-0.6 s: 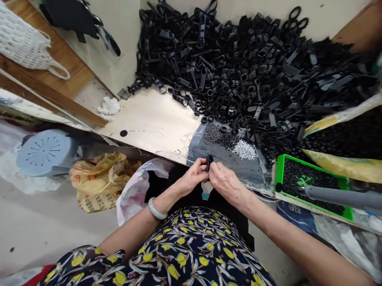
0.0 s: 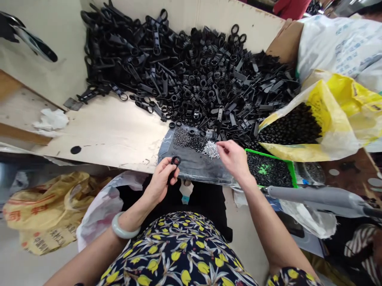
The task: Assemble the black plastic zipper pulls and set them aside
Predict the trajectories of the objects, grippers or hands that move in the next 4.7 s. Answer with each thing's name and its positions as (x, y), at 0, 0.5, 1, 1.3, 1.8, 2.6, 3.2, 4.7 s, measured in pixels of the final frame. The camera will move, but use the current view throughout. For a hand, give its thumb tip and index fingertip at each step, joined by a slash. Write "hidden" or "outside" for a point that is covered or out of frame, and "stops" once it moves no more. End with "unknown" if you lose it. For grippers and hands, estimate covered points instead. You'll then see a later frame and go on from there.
black plastic pull with ring end: (174, 166) (173, 162) (178, 159) (176, 157) (182, 158) (182, 158) (182, 159) (191, 167)
flat black plastic cover strip: hidden (221, 135) (189, 161) (190, 177) (192, 173) (191, 173) (191, 175) (190, 176)
left hand: (179, 166)/(176, 164) (179, 161)/(174, 159) (179, 156)/(178, 153) (183, 158)/(174, 151) (186, 158)/(180, 152) (186, 157)/(180, 154) (185, 157)/(180, 154) (194, 173)/(200, 163)
right hand: (217, 149)/(213, 147) (221, 131)/(222, 130) (195, 166)/(196, 166) (190, 174)/(189, 164) (190, 174)/(187, 166) (189, 173)/(186, 166) (188, 175)/(186, 169) (191, 168)/(189, 161)

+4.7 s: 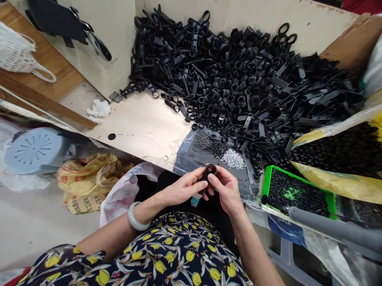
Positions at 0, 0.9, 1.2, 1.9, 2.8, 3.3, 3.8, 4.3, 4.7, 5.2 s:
black plastic pull with ring end: (209, 175) (207, 178) (194, 168) (204, 165) (204, 163) (204, 163) (205, 167) (209, 169) stops
flat black plastic cover strip: (207, 184) (205, 184) (196, 174) (207, 166) (207, 164) (207, 164) (207, 168) (210, 169) stops
left hand: (212, 182)/(219, 172) (208, 189)/(213, 180) (198, 165)/(201, 163) (204, 125)/(207, 125) (209, 129)/(211, 131) (215, 135)/(217, 135) (209, 171)/(212, 168) (214, 169)/(216, 168) stops
right hand: (209, 175)/(207, 167) (201, 180)/(200, 171) (218, 179)/(218, 160) (215, 174)/(216, 165) (221, 174)/(218, 171) (228, 179)/(224, 174) (249, 170)/(244, 169) (242, 166)/(241, 170) (236, 171)/(235, 171) (219, 169)/(216, 169)

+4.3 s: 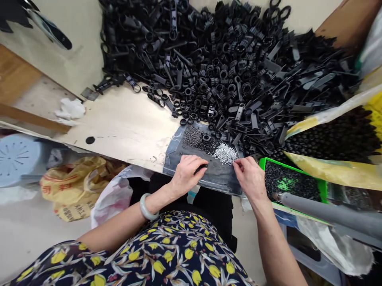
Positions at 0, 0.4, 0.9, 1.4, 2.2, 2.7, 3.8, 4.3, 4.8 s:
black plastic pull with ring end: (200, 168) (201, 167) (201, 167) (201, 167) (202, 166) (202, 166) (205, 166) (127, 201) hidden
flat black plastic cover strip: (202, 167) (202, 167) (202, 167) hidden hidden hidden hidden (126, 201) hidden
grey electric screwdriver: (330, 214) (330, 214) (330, 214) (330, 214) (267, 179) (247, 169) hidden hidden outside
left hand: (205, 167)/(207, 166) (206, 167)/(207, 166) (206, 166)/(208, 165) (206, 166)/(207, 167) (205, 166)/(207, 168) (205, 167)/(208, 169) (208, 167)/(207, 167) (130, 202)/(132, 196) (178, 161)/(181, 158)
right hand: (234, 161)/(234, 165) (228, 168)/(228, 167) (210, 167)/(208, 167) (224, 196)/(220, 185) (238, 164)/(245, 161) (222, 157)/(230, 155) unknown

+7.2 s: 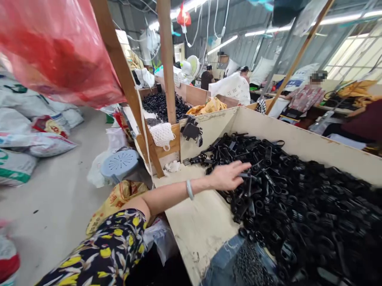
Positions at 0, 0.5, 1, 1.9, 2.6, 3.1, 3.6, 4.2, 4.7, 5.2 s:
small black plastic ring: hidden hidden hidden hidden hidden hidden hidden hidden (247, 224) (231, 284)
left hand: (241, 175)/(248, 162) (227, 160)/(224, 151) (228, 169)/(231, 161) (246, 188)/(242, 175) (243, 197)/(243, 180) (226, 281)/(231, 253) (230, 267)/(235, 256) (229, 248)/(236, 245) (249, 225)/(251, 225) (251, 277)/outside

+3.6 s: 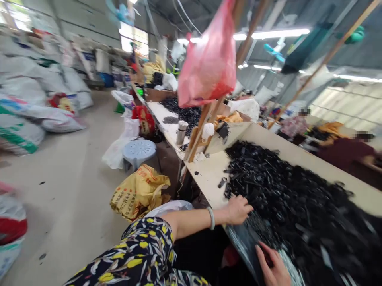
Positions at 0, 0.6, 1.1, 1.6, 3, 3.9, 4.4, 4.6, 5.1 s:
small black plastic ring: hidden hidden (262, 193) (257, 220) (274, 276) (267, 261) (236, 221) (212, 177) (212, 174)
left hand: (248, 215)/(250, 210) (245, 207)/(248, 207) (261, 191)/(261, 192) (263, 214)/(264, 219) outside (273, 267)/(271, 269) (234, 218)/(234, 219) (215, 180)/(214, 181) (214, 172)/(214, 170)

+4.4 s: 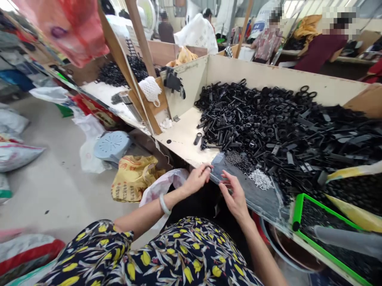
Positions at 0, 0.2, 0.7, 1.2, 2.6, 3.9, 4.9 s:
small black plastic ring: (208, 168) (181, 140) (184, 136) (184, 134) (170, 138) stops
black plastic ring piece: hidden hidden hidden hidden (200, 147) (225, 116) (261, 87)
left hand: (207, 167)/(210, 167) (186, 142)/(187, 142) (185, 134)/(186, 132) (182, 138)/(185, 135) (203, 152)/(200, 145) (231, 115)/(228, 120) (267, 87)/(268, 90)
right hand: (223, 184)/(223, 174) (238, 187)/(236, 179) (241, 187)/(238, 183) (239, 186)/(236, 184) (230, 193)/(229, 181) (281, 97)/(272, 105) (265, 90)/(267, 84)

